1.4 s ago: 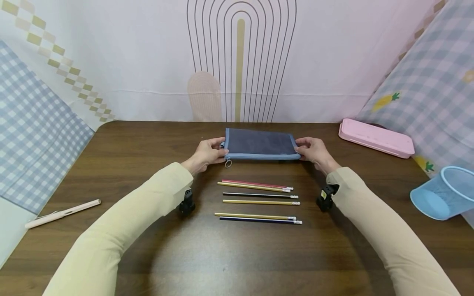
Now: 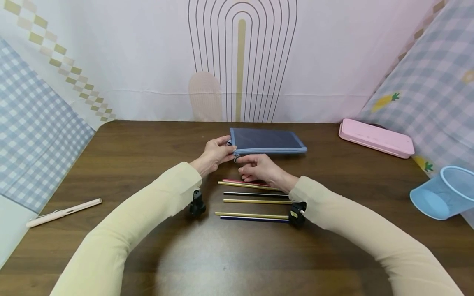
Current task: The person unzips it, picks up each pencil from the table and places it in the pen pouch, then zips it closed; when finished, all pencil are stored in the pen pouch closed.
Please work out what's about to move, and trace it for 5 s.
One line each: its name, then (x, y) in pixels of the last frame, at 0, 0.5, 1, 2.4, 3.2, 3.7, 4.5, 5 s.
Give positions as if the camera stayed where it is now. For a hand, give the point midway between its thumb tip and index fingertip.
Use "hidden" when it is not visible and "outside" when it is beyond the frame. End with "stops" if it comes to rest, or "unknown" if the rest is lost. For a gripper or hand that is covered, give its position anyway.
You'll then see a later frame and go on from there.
blue mesh zipper pouch: (266, 141) (265, 142) (266, 141) (258, 142) stops
left hand: (235, 142) (235, 144) (235, 145) (227, 145) (221, 145) (220, 146) (221, 144) (224, 144)
right hand: (240, 166) (245, 163) (255, 157) (291, 150) (302, 147) (305, 147) (305, 154) (296, 150)

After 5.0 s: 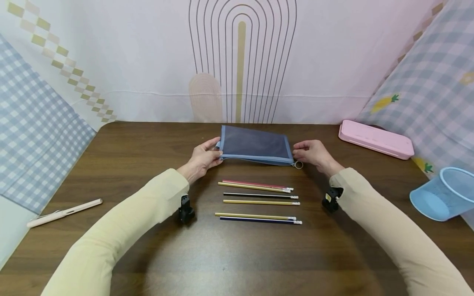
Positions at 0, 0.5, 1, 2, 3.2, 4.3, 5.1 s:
blue mesh zipper pouch: (256, 145) (258, 144) (260, 144) (261, 136) (258, 137) (255, 142) (266, 144)
left hand: (224, 145) (223, 146) (224, 147) (249, 155) (255, 149) (256, 149) (268, 150)
right hand: (295, 150) (294, 147) (296, 148) (297, 145) (292, 150) (298, 148) (275, 151)

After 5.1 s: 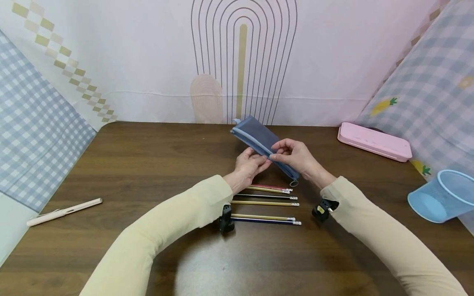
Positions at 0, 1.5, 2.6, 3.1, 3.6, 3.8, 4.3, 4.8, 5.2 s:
blue mesh zipper pouch: (265, 146) (291, 157) (294, 157) (295, 157) (294, 157) (294, 157) (295, 157) (291, 157) (287, 158)
red pencil: (261, 187) (261, 187) (261, 187) (254, 188) (253, 188) (252, 189) (248, 173) (269, 160) (277, 156)
left hand: (267, 151) (263, 167) (253, 186) (251, 187) (250, 188) (249, 189) (245, 177) (271, 159) (279, 155)
right hand: (274, 152) (295, 148) (299, 149) (299, 149) (299, 148) (299, 149) (299, 148) (295, 149) (291, 150)

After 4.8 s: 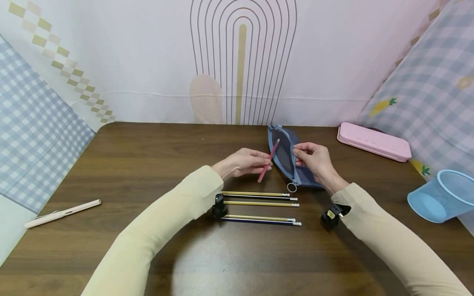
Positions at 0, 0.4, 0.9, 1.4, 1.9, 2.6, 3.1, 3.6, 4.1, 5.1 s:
red pencil: (269, 161) (277, 157) (280, 156) hidden hidden hidden hidden hidden hidden hidden
yellow pencil: (253, 193) (253, 193) (253, 193) (253, 193) (253, 193) (251, 192) (247, 183) (265, 160) (279, 156) hidden
left hand: (271, 159) (279, 155) (282, 153) (278, 167) (253, 189) (250, 191) (245, 184) (267, 159) (280, 154) (273, 179)

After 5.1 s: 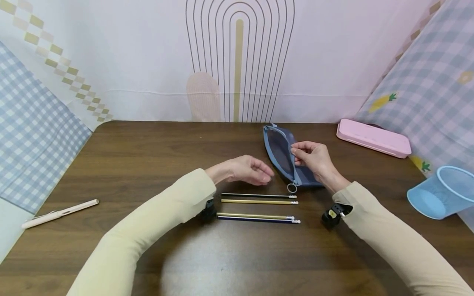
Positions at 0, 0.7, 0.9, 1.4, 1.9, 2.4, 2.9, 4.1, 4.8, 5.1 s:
black pencil: (258, 195) (258, 195) (258, 195) (257, 196) (247, 186) (257, 163) (273, 157) hidden hidden hidden
left hand: (272, 177) (256, 193) (256, 194) (253, 195) (243, 188) (258, 165) (275, 154) (263, 196) (256, 203) (251, 199)

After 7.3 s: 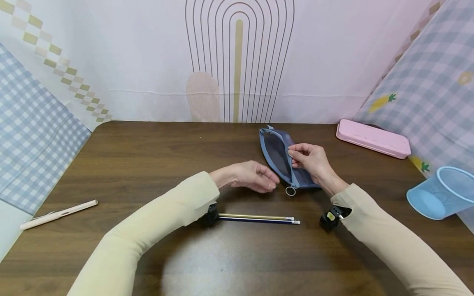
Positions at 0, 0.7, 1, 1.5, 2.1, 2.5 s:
yellow pencil: (253, 216) (253, 216) (252, 212) (250, 208) (259, 167) (274, 158)
left hand: (277, 184) (255, 214) (252, 211) (249, 208) (263, 165) (276, 154)

